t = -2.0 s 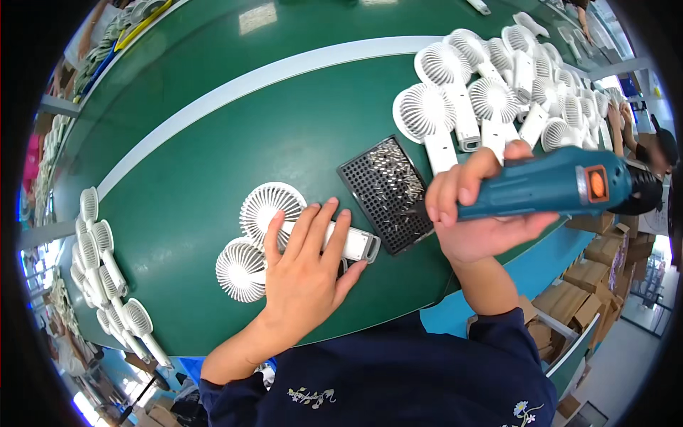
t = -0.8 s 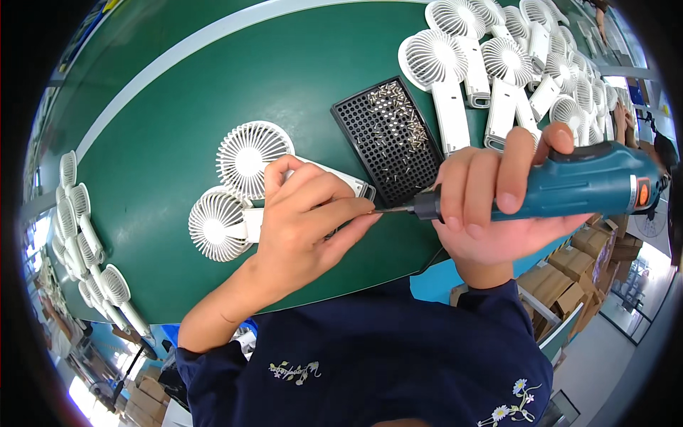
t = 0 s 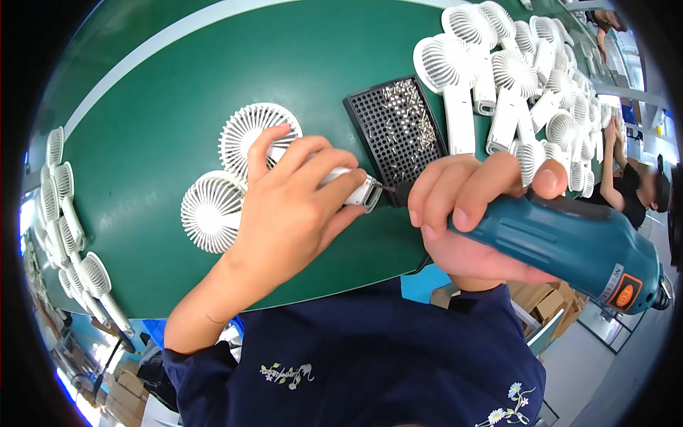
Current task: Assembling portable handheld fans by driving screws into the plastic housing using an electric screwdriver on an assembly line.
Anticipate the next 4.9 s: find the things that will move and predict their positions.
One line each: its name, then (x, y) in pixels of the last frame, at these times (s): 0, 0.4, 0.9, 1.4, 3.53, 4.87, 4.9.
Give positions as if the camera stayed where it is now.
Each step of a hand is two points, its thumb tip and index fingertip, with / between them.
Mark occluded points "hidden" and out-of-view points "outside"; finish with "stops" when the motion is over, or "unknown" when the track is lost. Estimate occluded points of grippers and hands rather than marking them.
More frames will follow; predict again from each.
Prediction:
teal electric screwdriver: (539, 240) (539, 237) (542, 205) (535, 239) hidden (505, 283) (506, 284)
white handheld fan: (299, 162) (293, 163) (290, 161) (289, 164) (291, 141) (287, 153) (287, 153)
left hand: (346, 210)/(355, 181) (353, 214)/(359, 185) (349, 208)/(356, 181) (349, 208)/(354, 183) (410, 196)/(400, 184) (336, 194)/(345, 176) (335, 195)/(345, 178)
right hand: (561, 294)/(558, 185) (573, 278)/(556, 178) (583, 252)/(548, 122) (560, 300)/(526, 168) unknown

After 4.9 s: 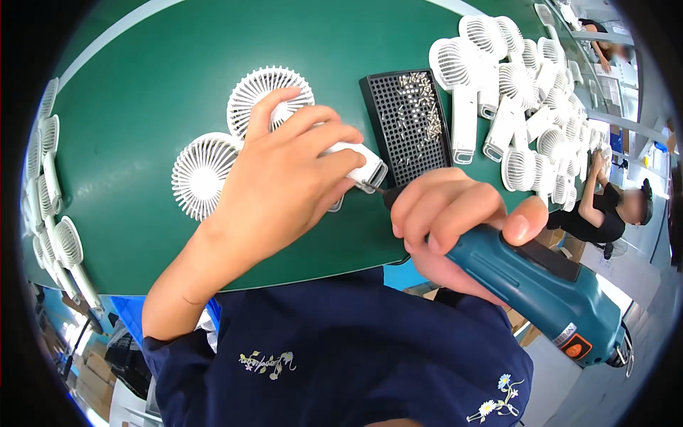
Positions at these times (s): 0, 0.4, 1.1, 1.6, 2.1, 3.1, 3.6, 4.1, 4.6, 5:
teal electric screwdriver: (523, 281) (517, 286) (539, 172) (548, 167) (547, 184) (561, 217) (559, 204) (556, 208) (555, 220) (559, 199)
white handheld fan: (304, 130) (302, 134) (316, 21) outside stops
white handheld fan: (221, 179) (221, 179) (221, 179) (263, 195) (328, 189) (323, 186) (330, 187) stops
left hand: (338, 184)/(352, 168) (336, 186)/(353, 169) (283, 48)/(308, 23) (276, 244)/(282, 173) (332, 209)/(343, 169) (392, 202)/(400, 181) (354, 203)/(361, 169) (359, 204)/(368, 171) stops
right hand: (514, 273)/(518, 223) (454, 283)/(499, 231) (542, 210)/(511, 123) (554, 199)/(527, 119) (560, 222)/(553, 140) (582, 250)/(579, 182) (576, 249)/(576, 145) (574, 259)/(555, 137) (578, 264)/(572, 153) (582, 247)/(574, 144)

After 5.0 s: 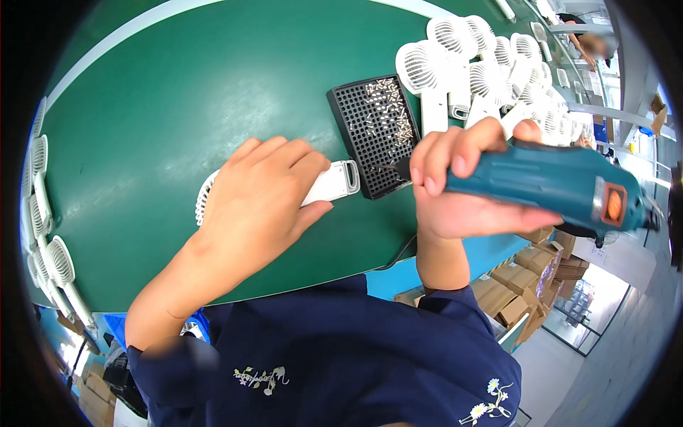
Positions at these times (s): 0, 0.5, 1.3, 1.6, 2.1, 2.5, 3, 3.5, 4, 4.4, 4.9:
teal electric screwdriver: (528, 181) (532, 178) (526, 218) (522, 259) (511, 249) (511, 251) (537, 198) (510, 171) (483, 157) (488, 153) (547, 176)
white handheld fan: (280, 190) (279, 189) (274, 190) (274, 191) (276, 188) (276, 192) (271, 170) outside stops
white handheld fan: hidden hidden hidden hidden hidden hidden hidden hidden (49, 163) (101, 182) (90, 234)
white handheld fan: (66, 278) (66, 278) (66, 278) (66, 278) (66, 278) (66, 278) (66, 278) (66, 278) (66, 278) (66, 278) (61, 252)
left hand: (318, 204)/(319, 171) (315, 204)/(318, 168) (338, 217)/(345, 206) (329, 204)/(351, 155) (314, 203)/(326, 167) (323, 203)/(323, 179) (309, 200)/(331, 168) (312, 10)/outside (63, 157)/(52, 152) (120, 213)/(112, 192) (100, 263)/(71, 249)
right hand: (563, 235)/(537, 117) (563, 228)/(533, 117) (571, 251)/(540, 168) (525, 262)/(534, 212) (482, 258)/(485, 195) (465, 255)/(483, 193) (555, 232)/(531, 153) (525, 204)/(491, 130) (515, 192)/(463, 113) (516, 185)/(459, 113) (566, 211)/(553, 124)

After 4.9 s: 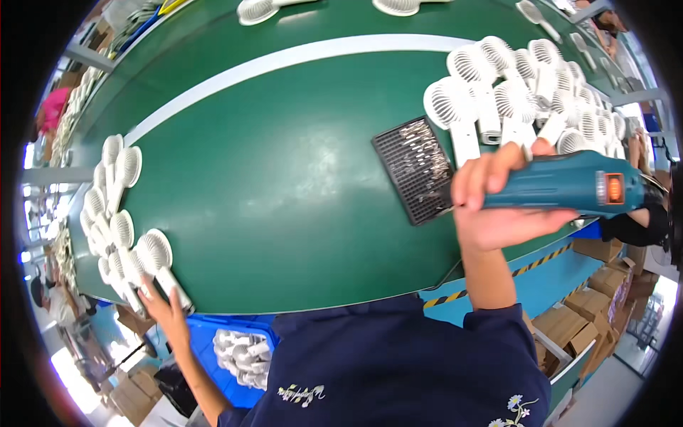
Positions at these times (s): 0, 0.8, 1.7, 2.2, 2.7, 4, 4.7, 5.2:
teal electric screwdriver: (550, 186) (538, 155) (545, 181) (534, 189) (508, 236) (500, 202) (496, 229) (460, 250)
white handheld fan: (162, 267) (302, 199) (317, 168) (317, 168) (318, 166) (318, 167) (323, 172) (320, 174)
white handheld fan: (133, 278) (250, 208) (307, 230) stops
left hand: (170, 290)/(143, 277) (310, 276)/(313, 224) (402, 222)/(402, 206) (389, 233)/(386, 220) (376, 216)/(369, 214) (374, 225)/(366, 219) (332, 220)/(342, 194) (338, 212)/(341, 198)
right hand: (580, 217)/(543, 131) (572, 192)/(523, 109) (591, 206)/(542, 125) (590, 206)/(531, 124) (565, 266)/(493, 154) (554, 242)/(484, 141) (551, 281)/(491, 171) (518, 299)/(450, 189)

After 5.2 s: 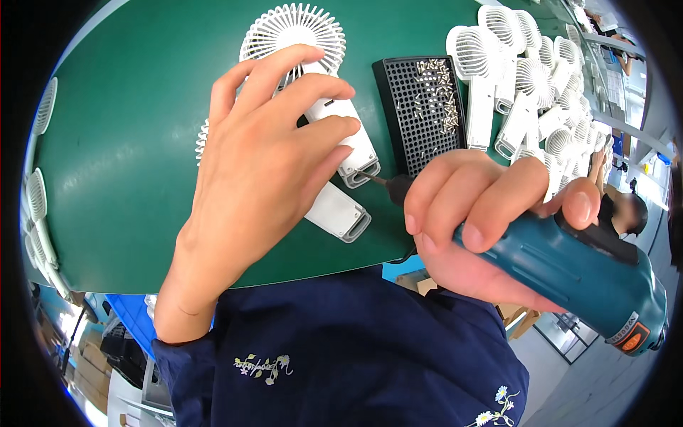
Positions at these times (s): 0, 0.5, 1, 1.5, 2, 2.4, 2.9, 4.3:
teal electric screwdriver: (544, 267) (507, 306) (551, 208) (569, 186) (570, 164) (575, 191) (565, 198) (557, 231)
white handheld fan: (318, 91) (319, 95) (319, 96) (323, 76) (309, 70) stops
white handheld fan: (286, 181) (286, 181) (286, 181) (298, 155) (300, 152) (295, 155) stops
left hand: (327, 149)/(340, 132) (329, 148)/(340, 132) (325, 149)/(336, 129) (326, 193)/(343, 160) (341, 174)/(354, 139) (376, 175)/(399, 148) (369, 191)/(367, 176) (360, 180)/(363, 163)
right hand: (569, 325)/(595, 212) (527, 342)/(556, 240) (596, 264)/(599, 154) (587, 243)/(610, 149) (582, 226)/(588, 122) (614, 238)/(611, 150) (607, 235)/(606, 144) (574, 294)/(595, 167)

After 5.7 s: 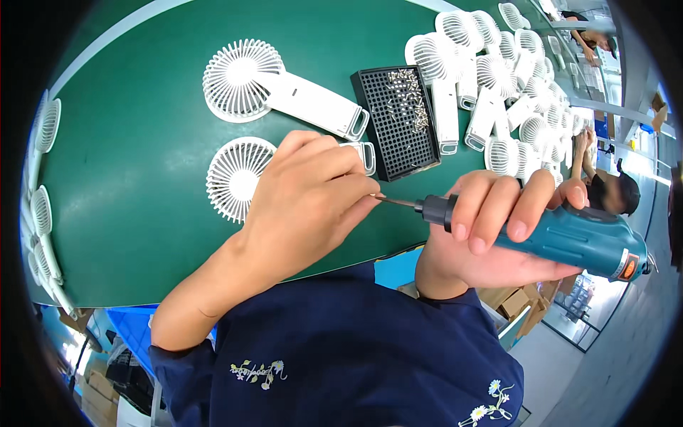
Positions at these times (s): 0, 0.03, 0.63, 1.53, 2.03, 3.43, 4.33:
teal electric screwdriver: (544, 232) (544, 231) (533, 235) (512, 256) (527, 213) (435, 166) (536, 387)
white handheld fan: (283, 93) (283, 93) (283, 93) (283, 93) (278, 81) outside hidden
white handheld fan: (283, 171) (283, 171) (284, 172) (286, 175) (248, 147) outside hidden
white handheld fan: (45, 228) (45, 228) (45, 228) (45, 228) (45, 228) (72, 187) (193, 114)
white handheld fan: (44, 139) (44, 139) (44, 139) (44, 139) (44, 139) (44, 139) (143, 103)
left hand: (365, 204)/(369, 192) (364, 203)/(368, 192) (362, 199)/(378, 162) (339, 184)/(339, 169) (293, 169)/(292, 134) (82, 206)/(62, 193) (207, 147)/(167, 140)
right hand: (587, 270)/(587, 188) (588, 268)/(588, 187) (574, 281)/(562, 169) (497, 275)/(495, 192) (551, 248)/(536, 171) (460, 169)/(422, 145) (543, 416)/outside

